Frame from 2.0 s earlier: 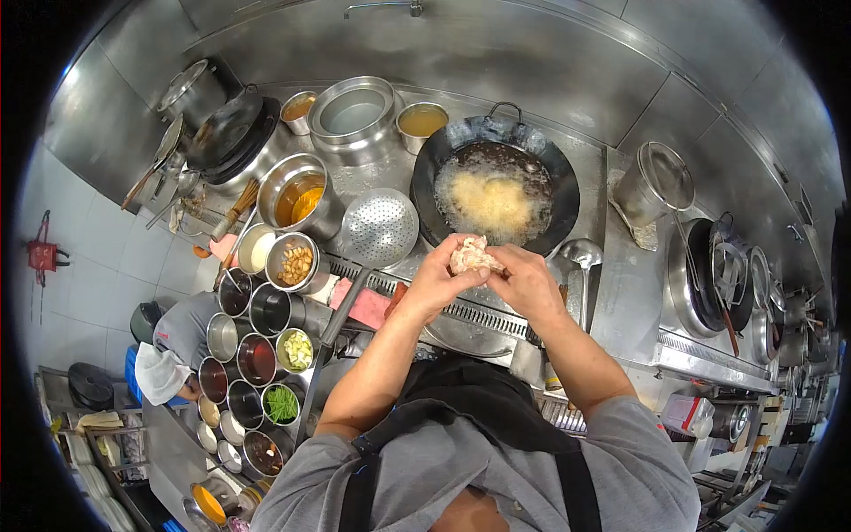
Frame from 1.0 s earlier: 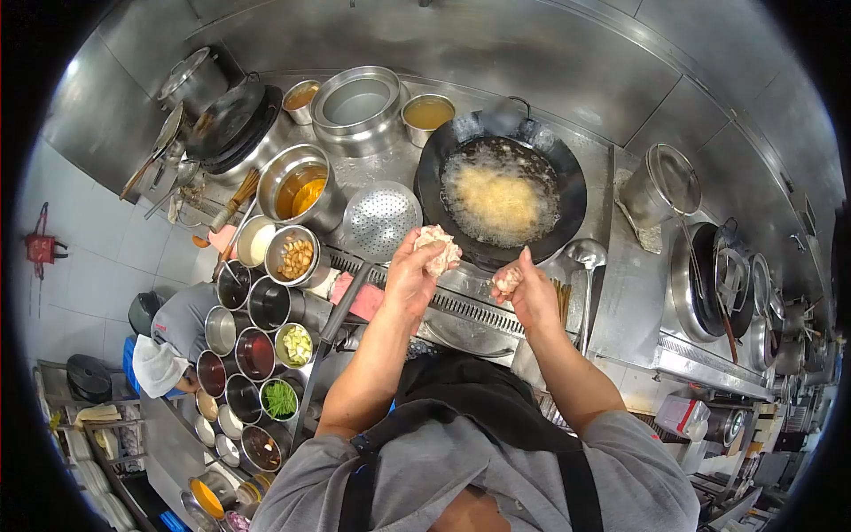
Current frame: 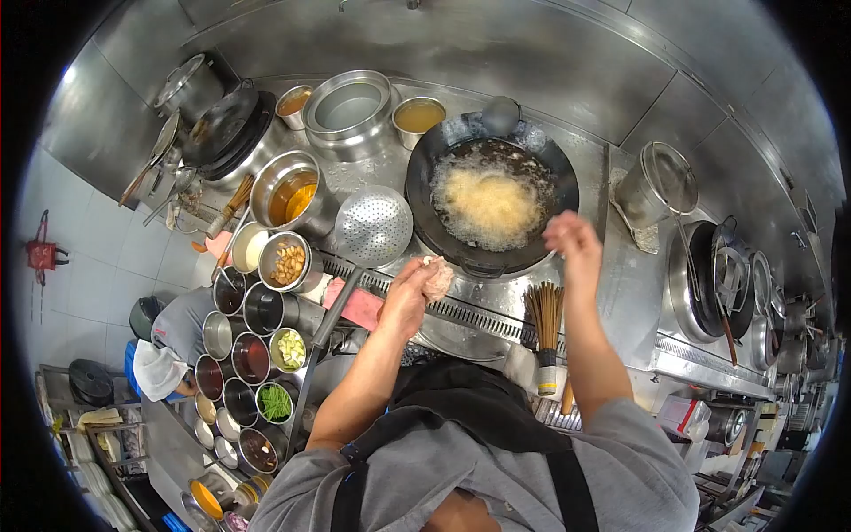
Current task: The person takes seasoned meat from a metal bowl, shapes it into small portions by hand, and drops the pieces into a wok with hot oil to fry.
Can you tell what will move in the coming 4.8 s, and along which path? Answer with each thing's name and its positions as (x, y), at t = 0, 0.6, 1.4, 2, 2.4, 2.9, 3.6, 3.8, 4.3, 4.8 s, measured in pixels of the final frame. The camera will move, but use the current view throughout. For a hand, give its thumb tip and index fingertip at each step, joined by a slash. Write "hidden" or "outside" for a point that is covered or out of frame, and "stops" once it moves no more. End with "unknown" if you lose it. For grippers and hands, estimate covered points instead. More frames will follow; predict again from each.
handful of seasoned raw meat: (437, 279) (468, 270) (457, 276) (444, 265) (433, 262) (420, 274) (448, 265) (457, 264) (455, 279) (435, 272)
small piece of raw meat: hidden hidden hidden (485, 278) (492, 276) (497, 240) hidden hidden hidden hidden
left hand: (434, 267)/(438, 259) (468, 281)/(464, 239) (455, 274)/(455, 260) (450, 266)/(447, 251) (436, 257)/(433, 245) (422, 270)/(416, 259) (444, 267)/(445, 252) (450, 264)/(452, 246) (452, 275)/(452, 260) (440, 265)/(440, 256)
right hand: (561, 229)/(561, 216) (478, 290)/(478, 255) (476, 278)/(474, 266) (475, 282)/(474, 275) (485, 273)/(491, 268) (495, 242)/(496, 230) (456, 288)/(463, 260) (458, 281)/(464, 259) (468, 287)/(468, 278) (492, 271)/(500, 268)

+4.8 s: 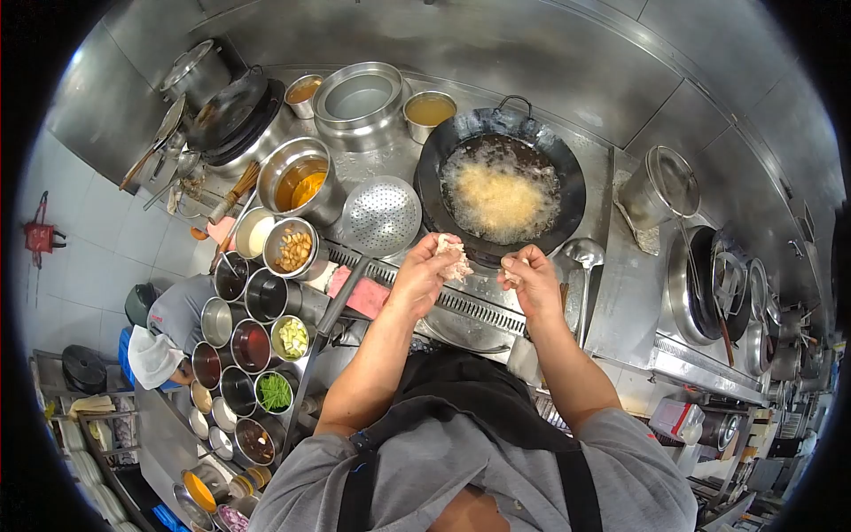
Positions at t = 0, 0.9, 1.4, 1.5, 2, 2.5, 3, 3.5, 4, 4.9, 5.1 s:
handful of seasoned raw meat: (452, 258) (478, 255) (475, 266) (470, 267) (468, 263) (434, 255) (429, 285) (408, 298) (358, 357) hidden hidden
small piece of raw meat: hidden hidden hidden hidden hidden (518, 269) (562, 187) hidden hidden hidden hidden
left hand: (457, 251)/(457, 242) (468, 256)/(470, 235) (474, 268)/(474, 252) (471, 265)/(470, 254) (468, 264)/(465, 255) (438, 253)/(437, 245) (426, 267)/(429, 271) (396, 272)/(409, 281) (359, 352)/(360, 350) outside outside
right hand: (508, 259)/(515, 257) (466, 281)/(482, 239) (480, 282)/(479, 255) (474, 286)/(474, 258) (480, 278)/(482, 273) (512, 256)/(517, 259) (574, 171)/(577, 162) (510, 303)/(510, 296) (460, 293)/(458, 291) (318, 526)/(315, 522) outside

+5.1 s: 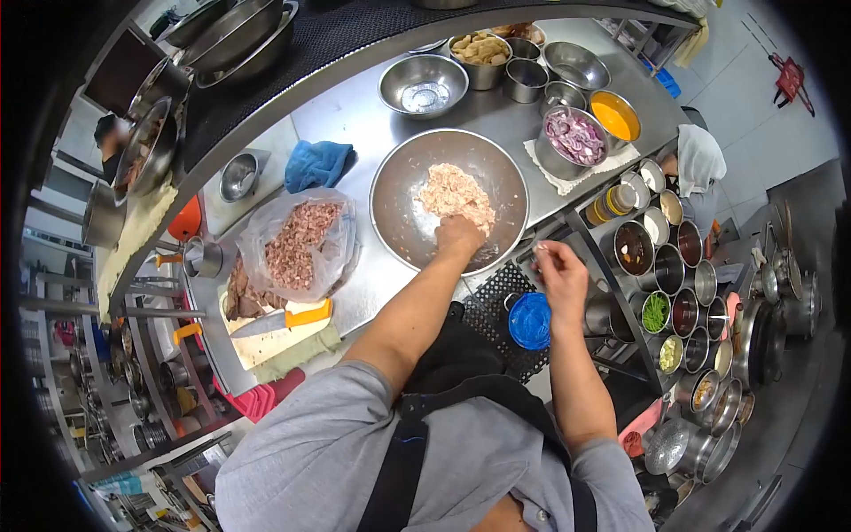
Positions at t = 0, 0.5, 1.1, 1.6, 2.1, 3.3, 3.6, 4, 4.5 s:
handful of seasoned raw meat: hidden (456, 221) (461, 199) (482, 191) (473, 193) (472, 197) (450, 183) (488, 204) (632, 365)
small piece of raw meat: hidden hidden hidden hidden hidden hidden (503, 212) (540, 236) (631, 462)
left hand: (479, 233)/(460, 228) (457, 227)/(462, 216) (465, 199)/(464, 193) (477, 200)/(483, 188) (478, 207)/(479, 191) (474, 207)/(475, 195) (458, 194)/(460, 186) (496, 214)/(501, 200) (638, 368)/(639, 363)
right hand: (540, 251)/(539, 248) (503, 225)/(501, 224) (464, 222)/(477, 194) (494, 217)/(501, 200) (473, 219)/(484, 196) (482, 206)/(483, 205) (508, 203)/(510, 203) (528, 231)/(530, 223) (631, 457)/(635, 455)

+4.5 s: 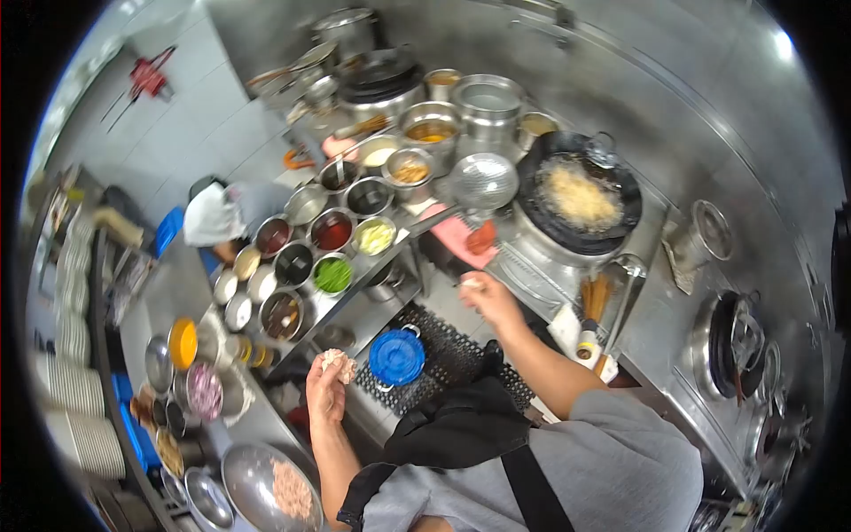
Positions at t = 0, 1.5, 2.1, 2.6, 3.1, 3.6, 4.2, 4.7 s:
handful of seasoned raw meat: (338, 366) (567, 218) (570, 214) (577, 201) (581, 210) (549, 211) (523, 222) (549, 204)
left hand: (338, 359)/(336, 354) (566, 220)/(565, 212) (572, 214)/(570, 211) (581, 198)/(579, 193) (588, 213)/(580, 209) (556, 215)/(554, 212) (522, 224)/(525, 217) (545, 206)/(549, 196)
right hand: (462, 289)/(462, 280) (565, 232)/(571, 214) (577, 227)/(578, 216) (596, 208)/(594, 206) (589, 214)/(586, 213) (603, 218)/(605, 218) (603, 206)/(602, 204) (589, 217)/(587, 203)

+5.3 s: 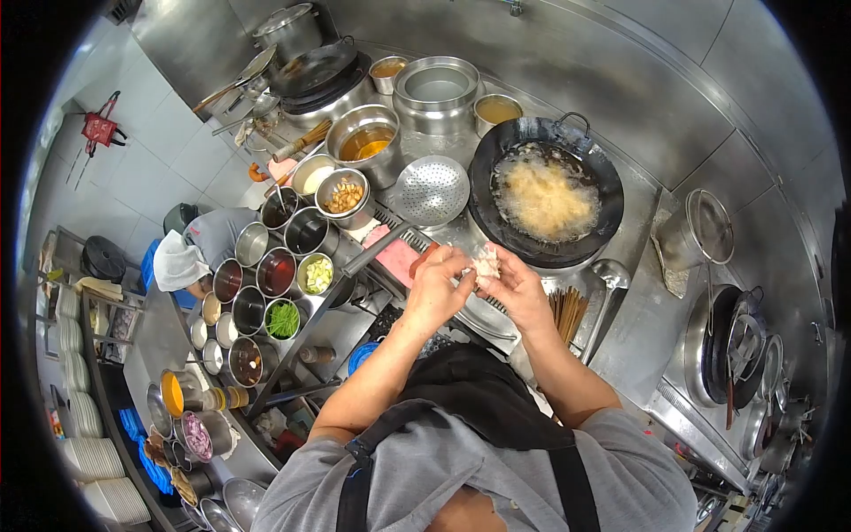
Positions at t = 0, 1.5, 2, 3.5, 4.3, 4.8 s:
left hand: (471, 277)/(469, 263) (393, 338)/(390, 328) (266, 509)/(260, 503) outside outside outside
right hand: (485, 278)/(486, 251) (535, 209)/(537, 191) (297, 429)/(288, 417) outside outside outside

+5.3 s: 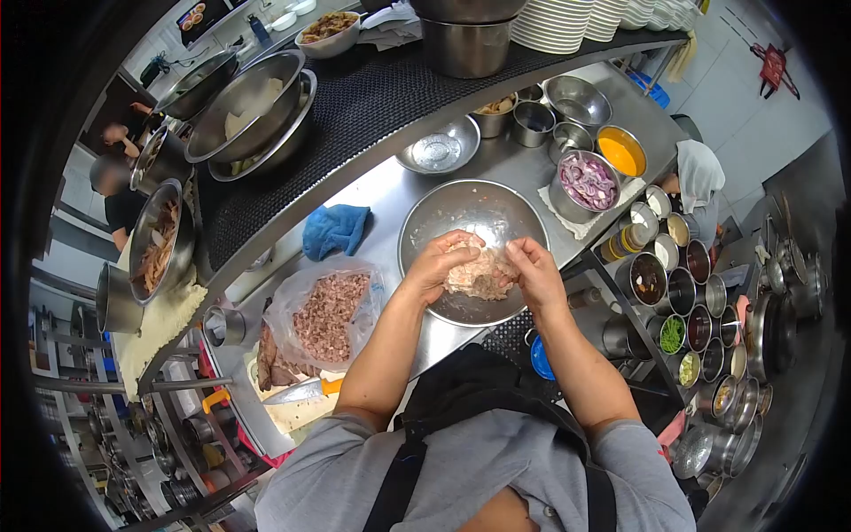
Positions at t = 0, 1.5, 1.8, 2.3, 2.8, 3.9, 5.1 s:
handful of seasoned raw meat: (473, 270) (483, 282) (593, 327) (682, 440) (694, 489) (708, 520) (709, 517)
small piece of raw meat: hidden (569, 299) (641, 388) outside hidden hidden hidden
left hand: (477, 253)/(481, 245) (482, 256)/(486, 248) (603, 305)/(610, 305) (695, 430)/(694, 432) (705, 484)/(701, 484) (717, 517)/(707, 522) (709, 521)/(711, 519)
right hand: (506, 250)/(504, 249) (579, 277)/(567, 280) (653, 379)/(640, 383) outside outside (705, 520)/(715, 525) outside

